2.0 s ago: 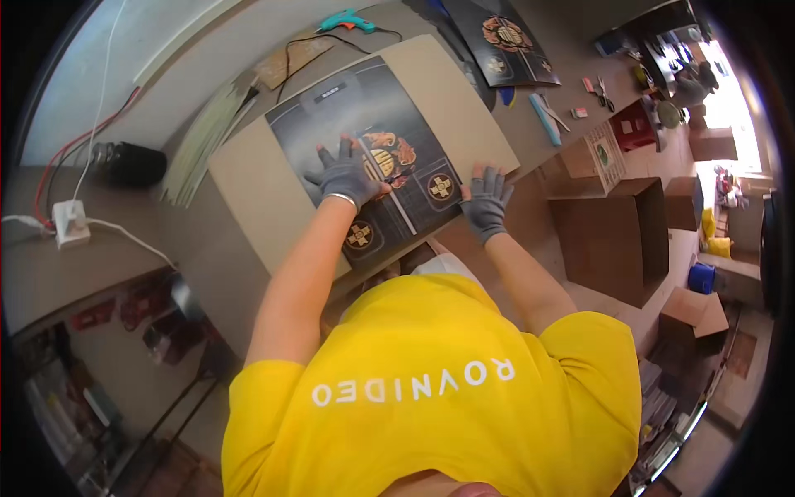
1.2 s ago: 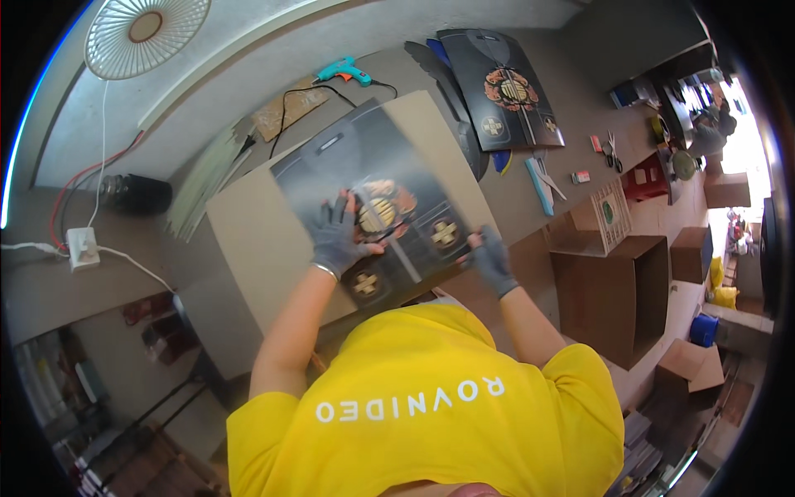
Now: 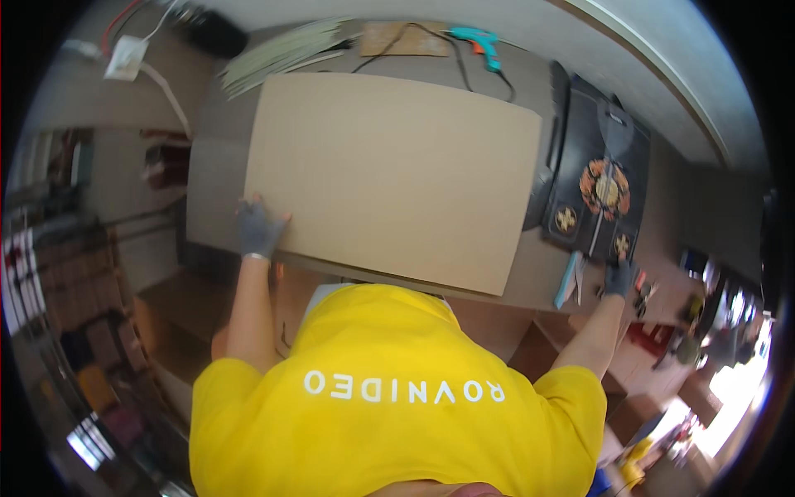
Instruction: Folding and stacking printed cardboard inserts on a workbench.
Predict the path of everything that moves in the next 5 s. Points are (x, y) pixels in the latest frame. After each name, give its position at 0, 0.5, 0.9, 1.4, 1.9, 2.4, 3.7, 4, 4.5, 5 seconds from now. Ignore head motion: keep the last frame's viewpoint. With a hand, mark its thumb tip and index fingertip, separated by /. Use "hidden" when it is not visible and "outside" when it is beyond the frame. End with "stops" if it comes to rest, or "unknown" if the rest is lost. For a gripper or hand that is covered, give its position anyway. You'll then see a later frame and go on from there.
black printed cardboard insert with tan back: (604, 178) (596, 157) stops
black printed cardboard insert with tan back: (393, 176) (392, 178) (388, 172) (388, 169) (429, 184) (413, 176) (395, 178) (393, 179) stops
left hand: (287, 215)/(252, 194) (280, 205)/(242, 193) (256, 217)/(243, 194) (243, 192)/(249, 164) (324, 180)/(319, 152) (369, 171)/(367, 137) (378, 163)/(368, 123) (378, 159)/(371, 117) unknown
right hand: (622, 251)/(624, 253) (552, 219)/(563, 210) (498, 237)/(535, 217) (524, 233)/(537, 217) (512, 220)/(528, 191) (470, 189)/(477, 154) (383, 172)/(395, 144) (388, 162)/(393, 139) (395, 146)/(408, 110) (393, 149)/(407, 112)

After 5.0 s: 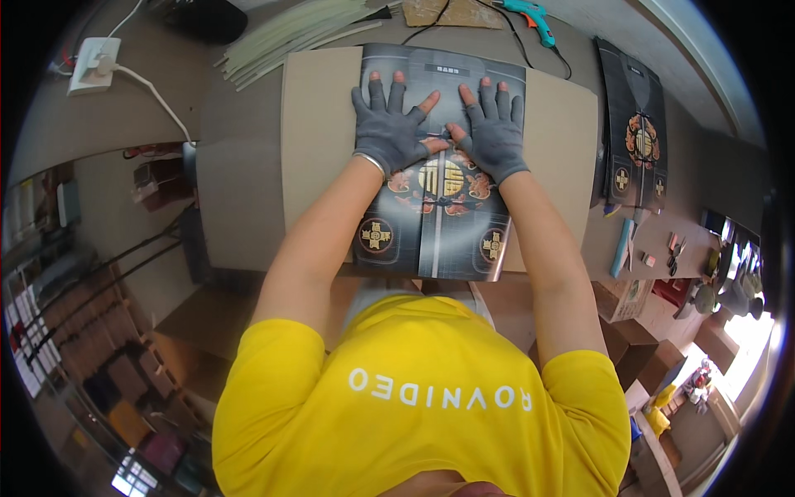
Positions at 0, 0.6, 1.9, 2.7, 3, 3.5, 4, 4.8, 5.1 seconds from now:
black printed cardboard insert with tan back: (440, 164) (441, 161) (429, 153) (428, 180) (438, 173) (439, 184) (438, 177) (467, 168) (450, 181)
left hand: (444, 146)/(436, 91) (442, 153)/(436, 89) (405, 119)/(403, 72) (410, 295)/(409, 252) (414, 224)/(411, 182) (381, 205)/(375, 177) (356, 230)/(359, 222) (380, 231)/(369, 226) (426, 259)/(419, 219)
right hand: (452, 127)/(464, 86) (453, 125)/(467, 84) (435, 137)/(443, 103) (442, 148)/(454, 117) (433, 203)/(453, 171) (483, 267)/(507, 240) (510, 257)/(519, 247) (469, 227)/(471, 220) (387, 89)/(390, 77)

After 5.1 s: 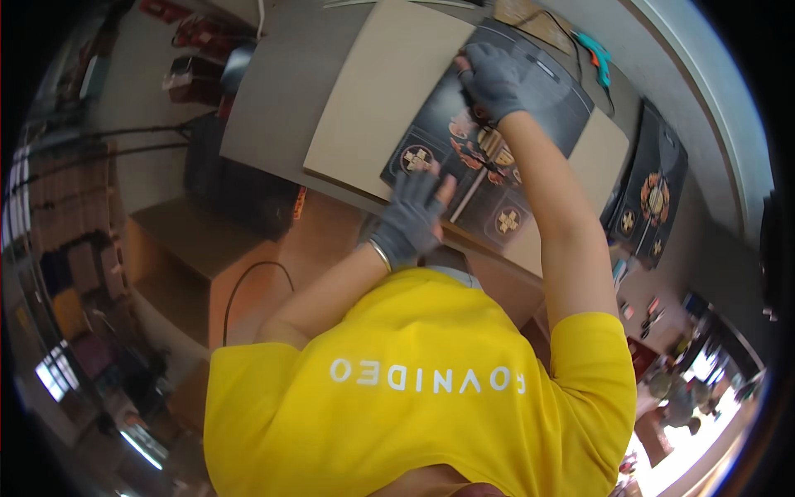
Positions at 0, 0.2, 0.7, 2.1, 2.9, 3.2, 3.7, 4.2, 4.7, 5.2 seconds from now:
black printed cardboard insert with tan back: (493, 139) (488, 141) (472, 132) (658, 192) (664, 190) stops
black printed cardboard insert with tan back: (385, 93) (385, 93) (385, 93) (385, 93) (494, 142) (484, 136) (481, 133) (533, 158) (504, 147) (496, 153)
left hand: (434, 217)/(445, 173) (455, 247)/(461, 197) (455, 226)/(464, 199) (417, 128)/(407, 96) (341, 119)/(313, 96) (336, 84)/(327, 81) (335, 77)/(340, 63) (460, 145)/(473, 109) (460, 158)/(480, 115) (435, 175)/(482, 110)
right hand: (459, 57)/(465, 51) (463, 25)/(472, 16) (383, 152)/(356, 116) (672, 248)/(677, 244) (596, 230)/(598, 213) (594, 228)/(588, 209) (590, 236)/(592, 214) (612, 232)/(614, 209) (598, 166)/(597, 140) (607, 165)/(600, 137)

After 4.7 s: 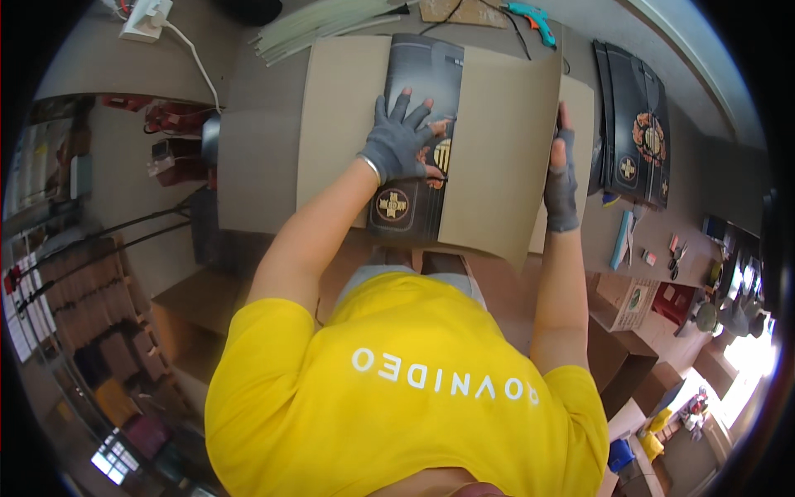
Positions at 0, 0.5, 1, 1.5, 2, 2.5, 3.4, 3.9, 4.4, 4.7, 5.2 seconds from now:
black printed cardboard insert with tan back: (470, 149) (467, 155) (472, 151) (450, 147) (450, 147) (450, 147) (451, 147) (452, 148) stops
left hand: (438, 169)/(443, 121) (419, 192)/(443, 116) (416, 190)/(442, 116) (417, 196)/(439, 117) (417, 197)/(432, 115) unknown
right hand: (567, 133)/(561, 105) (578, 128)/(564, 101) (579, 127)/(566, 105) (461, 133)/(488, 91) unknown

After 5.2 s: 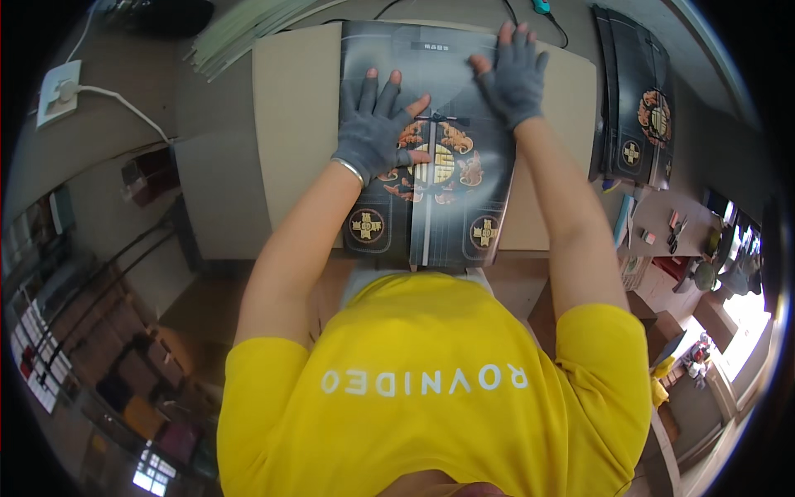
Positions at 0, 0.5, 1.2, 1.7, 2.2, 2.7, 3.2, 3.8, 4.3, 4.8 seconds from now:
left hand: (426, 160)/(428, 98) (423, 153)/(427, 93) (427, 148)/(418, 80) (401, 38)/outside (394, 268)/(396, 214) (402, 243)/(388, 182) unknown
right hand: (473, 57)/(508, 25) (462, 202)/(473, 154) (432, 113)/(432, 86) (431, 122)/(432, 93) (433, 111)/(437, 83) (427, 121)/(426, 100) (447, 173)/(464, 152) (419, 205)/(437, 210) stops

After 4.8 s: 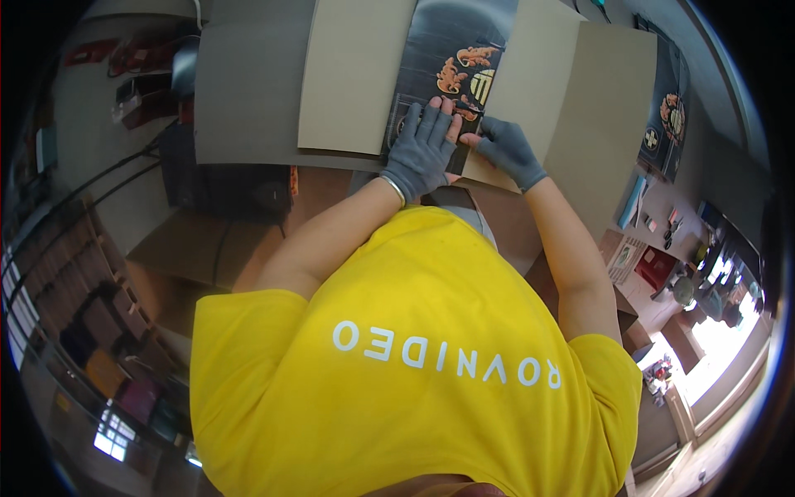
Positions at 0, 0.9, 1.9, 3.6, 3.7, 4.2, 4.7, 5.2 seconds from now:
black printed cardboard insert with tan back: (494, 89) (501, 85) (489, 75) (478, 86) (477, 82) (484, 75) (547, 80) (654, 107)
left hand: (456, 176)/(457, 115) (473, 189)/(469, 121) (471, 108)/(461, 56) (469, 100)/(481, 42) (468, 99)/(480, 40) (472, 92)/(483, 34) (483, 84)/(485, 24) (336, 70)/(282, 53)
right hand: (462, 137)/(479, 145) outside (593, 88)/(615, 65) outside outside (488, 207)/(512, 177) (599, 179)/(592, 174) (676, 181)/(675, 180)

